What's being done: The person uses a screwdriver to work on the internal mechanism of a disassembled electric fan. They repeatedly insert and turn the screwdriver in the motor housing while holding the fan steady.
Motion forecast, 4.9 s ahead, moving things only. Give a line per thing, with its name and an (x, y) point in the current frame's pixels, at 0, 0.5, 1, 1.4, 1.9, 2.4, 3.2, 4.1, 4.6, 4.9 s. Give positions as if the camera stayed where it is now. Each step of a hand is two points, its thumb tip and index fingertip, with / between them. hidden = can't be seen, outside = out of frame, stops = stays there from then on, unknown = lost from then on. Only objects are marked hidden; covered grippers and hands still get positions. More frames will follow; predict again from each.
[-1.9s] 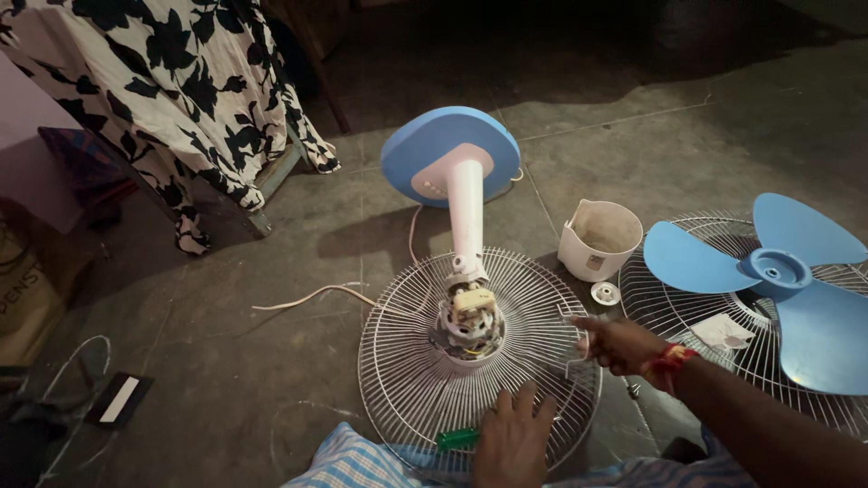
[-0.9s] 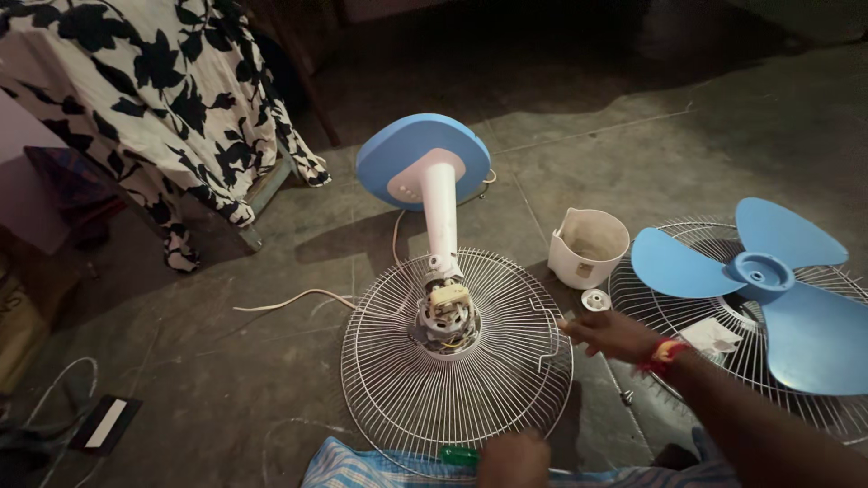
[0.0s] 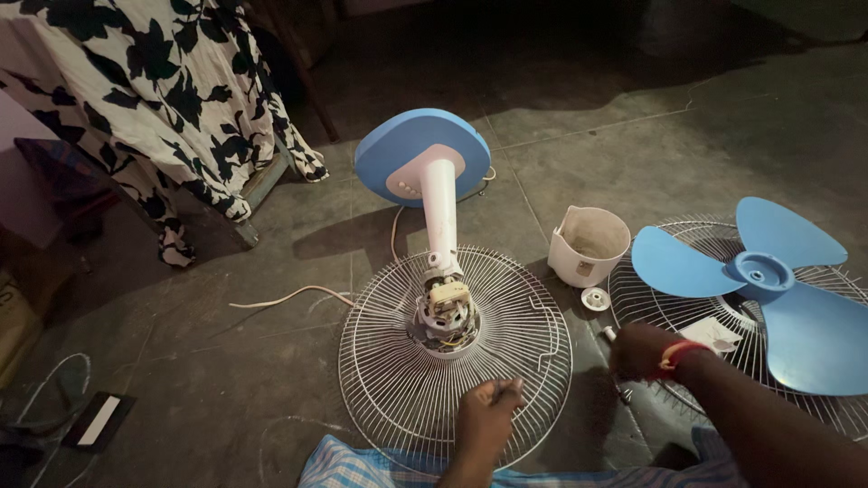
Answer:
table fan body with blue base and rear grille: (446, 297) (446, 297) (446, 297) (446, 297) (446, 297) (446, 297) (446, 297) (444, 304) (450, 309) (458, 312)
green-handled screwdriver: (445, 450) (445, 450) (445, 450) (445, 450) (445, 450) (445, 450) (445, 450) (445, 450) (444, 421) (443, 404)
left hand: (518, 384)/(521, 399) (515, 378)/(518, 387) (514, 380)/(517, 397) (505, 375)/(507, 390) (504, 367)/(506, 385) (500, 368)/(501, 384) (489, 362)/(491, 386) (353, 357)/(354, 329) (401, 393)/(386, 357) (402, 389)/(398, 373)
right hand: (619, 370)/(627, 374) (633, 375)/(643, 373) (637, 399)/(644, 389) (631, 394)/(646, 397) (638, 404)/(638, 387) (609, 361)/(612, 361) (629, 398)/(621, 389) (496, 330)/(504, 288) (501, 356)/(512, 303) (513, 351)/(519, 304)

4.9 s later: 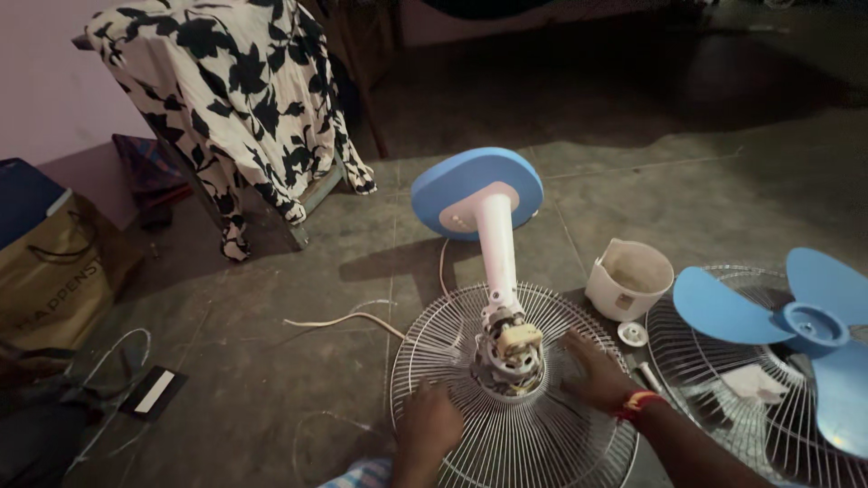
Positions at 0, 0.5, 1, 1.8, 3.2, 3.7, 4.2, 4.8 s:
green-handled screwdriver: (467, 411) (502, 402) (571, 328) (561, 333) (518, 328) (518, 328) (524, 330) hidden
left hand: (449, 405)/(444, 388) (470, 369)/(489, 347) (514, 356)/(528, 379) (506, 371)/(502, 362) (521, 336)/(516, 337) (530, 338)/(524, 333) (528, 339)/(532, 314) (515, 333)/(516, 326)
right hand: (558, 382)/(566, 335) (504, 430)/(496, 378) (589, 323)/(578, 314) (562, 330)/(561, 320) (509, 248)/(519, 292) (496, 241)/(489, 268) (504, 253)/(519, 290) (492, 256)/(486, 288)

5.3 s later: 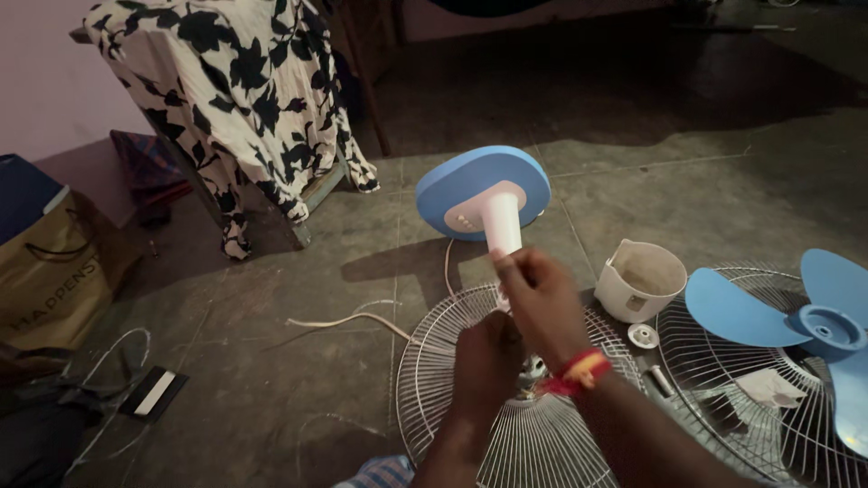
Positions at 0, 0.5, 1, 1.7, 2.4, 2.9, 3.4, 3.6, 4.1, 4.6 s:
table fan body with blue base and rear grille: (515, 335) (516, 328) (521, 330) (521, 325) (530, 319) (525, 316) stops
green-handled screwdriver: hidden (518, 336) (539, 319) (539, 324) (549, 323) (553, 319) (546, 318) (551, 320) (538, 321) (460, 311)
left hand: (522, 335)/(517, 338) (518, 345)/(520, 343) (552, 341)/(526, 337) (565, 344)/(544, 309) (562, 333)/(560, 316) (566, 338)/(536, 326) (562, 336)/(541, 315) (564, 347)/(554, 301) (564, 333)/(541, 318) (481, 301)/(474, 317)
right hand: (501, 253)/(503, 277) (465, 273)/(480, 308) (533, 299)/(527, 276) (554, 322)/(545, 296) (562, 333)/(546, 302) (552, 340)/(567, 308) (558, 333)/(562, 311) (567, 322)/(563, 290) (580, 311)/(577, 293) (548, 360)/(554, 368)

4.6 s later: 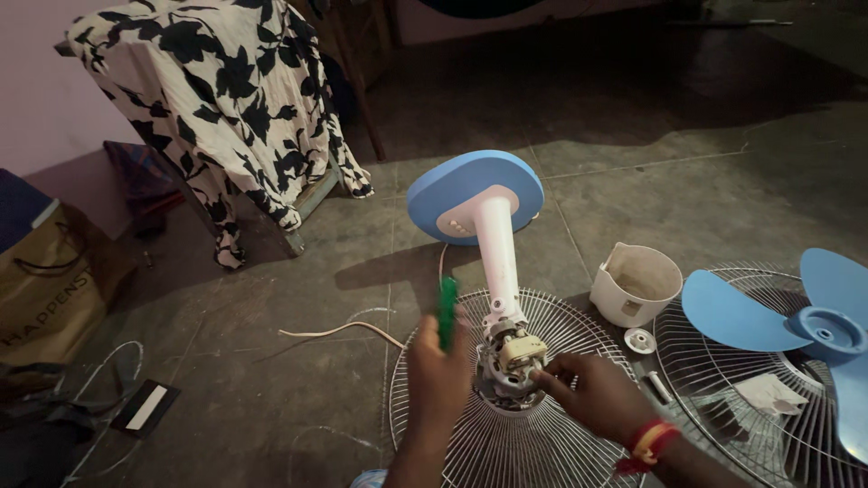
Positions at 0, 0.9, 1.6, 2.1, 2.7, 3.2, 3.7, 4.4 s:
green-handled screwdriver: (446, 329) (521, 390) (521, 392) (520, 398) (482, 393) stops
cream plastic gear assembly with metal shaft: (525, 361) (528, 362) (528, 361) (532, 364) (565, 368) (596, 360) (589, 383) (603, 390)
left hand: (467, 319)/(460, 335) (519, 395)/(517, 372) (520, 396)/(515, 378) (518, 397)/(514, 382) (501, 382)/(485, 386) (505, 391)/(492, 380) stops
right hand: (538, 379)/(545, 386) (546, 370)/(543, 389) (550, 374)/(558, 396) (549, 376)/(557, 403) (586, 374)/(593, 397) (607, 375)/(610, 386) (606, 401)/(605, 396) (616, 392)/(613, 381)

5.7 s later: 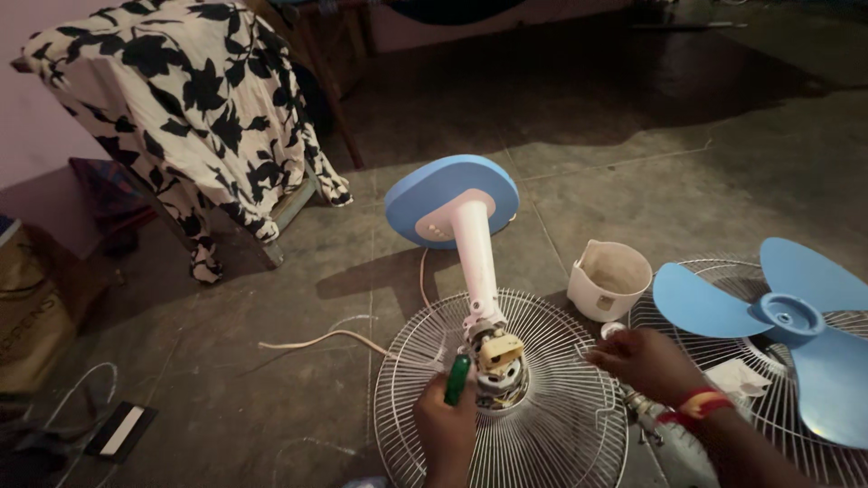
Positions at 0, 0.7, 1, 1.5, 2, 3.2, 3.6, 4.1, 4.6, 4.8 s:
green-handled screwdriver: (456, 384) (460, 383) (461, 381) (461, 381) (492, 390) (583, 337) (582, 340) (592, 333) (600, 346) (597, 343)
left hand: (471, 375)/(462, 389) (478, 371)/(473, 383) (477, 369)/(471, 380) (477, 370)/(473, 384) (519, 385)/(506, 391) (458, 389)/(458, 385) (343, 434)/(326, 434) (383, 364)/(379, 362) (351, 407)/(345, 404) (345, 414)/(340, 407)
right hand: (588, 356)/(599, 361) (500, 389)/(496, 371) (501, 386)/(496, 368) (505, 382)/(501, 369) (524, 380)/(514, 382) (623, 298)/(600, 315) (618, 300)/(602, 319) (637, 298)/(620, 312) (629, 298)/(611, 317) (627, 296)/(607, 314)

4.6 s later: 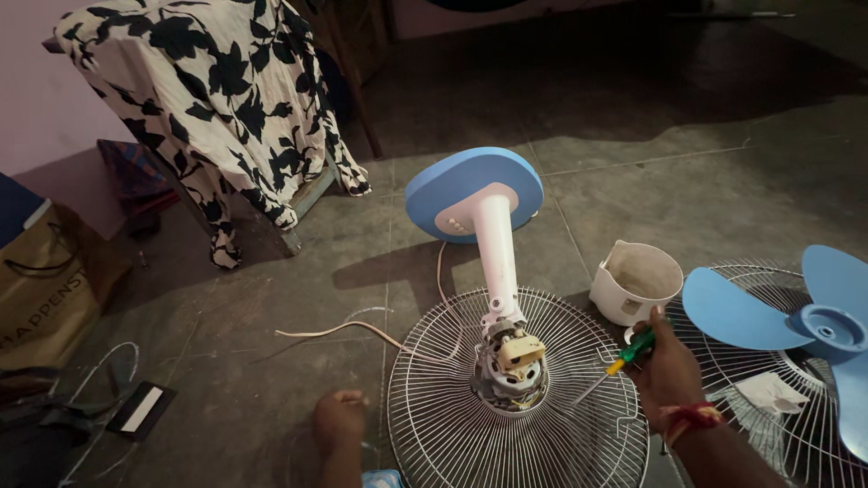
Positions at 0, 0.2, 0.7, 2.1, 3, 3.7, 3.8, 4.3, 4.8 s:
green-handled screwdriver: (625, 358) (622, 354) (611, 341) (491, 302) (487, 312) (474, 323) (472, 324) (474, 332) hidden
left hand: (363, 402)/(358, 399) (357, 408)/(352, 401) (358, 416)/(349, 399) (481, 365)/(485, 352) (479, 353)/(484, 341) (489, 337)/(487, 333) (490, 338)/(484, 335) (489, 326)/(487, 319) (501, 316)/(491, 314)
right hand: (659, 309)/(639, 327) (657, 307)/(634, 325) (652, 299)/(620, 316) (490, 285)/(483, 261) (491, 301)/(467, 259) (440, 246)/(462, 290) (440, 239)/(465, 285) (419, 257)/(440, 291) (423, 243)/(454, 274)

